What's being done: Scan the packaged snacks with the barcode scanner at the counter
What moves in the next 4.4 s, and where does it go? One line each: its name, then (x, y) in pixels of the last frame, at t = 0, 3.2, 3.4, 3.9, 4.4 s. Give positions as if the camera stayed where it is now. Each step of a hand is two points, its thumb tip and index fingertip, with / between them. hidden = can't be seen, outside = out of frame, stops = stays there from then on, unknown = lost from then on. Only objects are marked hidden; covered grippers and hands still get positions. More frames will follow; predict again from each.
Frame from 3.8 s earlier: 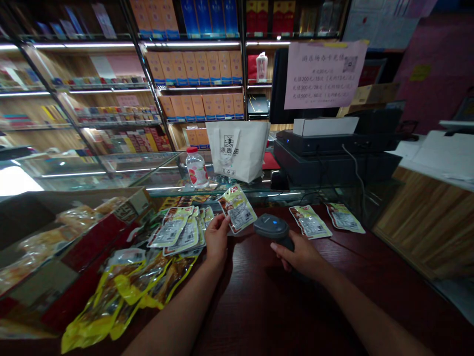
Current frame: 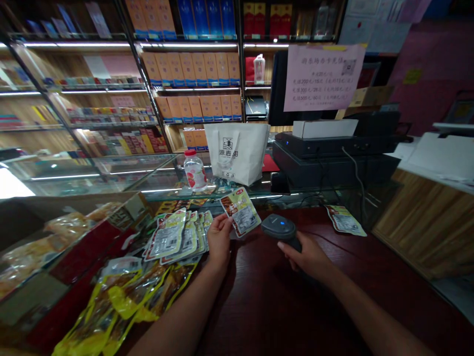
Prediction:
gray handheld barcode scanner: (284, 233) (340, 210) (319, 218) (286, 230) (288, 229)
green and white snack packet: (241, 212) (161, 236) stops
green and white snack packet: (344, 220) (299, 234) (259, 214) (239, 206) (240, 208)
left hand: (234, 217)/(230, 215) (302, 221)/(290, 224) (253, 210)/(247, 210) (230, 207)/(226, 207) (230, 207)/(226, 208)
right hand: (278, 244)/(284, 247) (313, 211)/(310, 218) (300, 220)/(299, 225) (279, 241)/(284, 245) (279, 240)/(284, 245)

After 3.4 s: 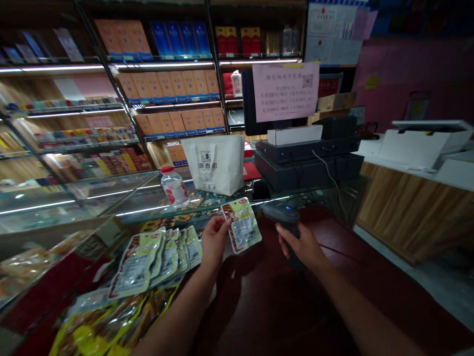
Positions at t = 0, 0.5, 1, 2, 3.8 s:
gray handheld barcode scanner: (287, 223) (261, 238) (263, 237) (269, 237) (281, 288)
green and white snack packet: (241, 224) (221, 219) (222, 220) (121, 261) (92, 312)
left hand: (233, 221)/(228, 223) (211, 221)/(208, 222) (211, 222)/(208, 223) (122, 249)/(114, 249) outside
right hand: (276, 226)/(278, 231) (260, 250)/(266, 253) (260, 249)/(266, 253) (264, 243)/(273, 252) unknown

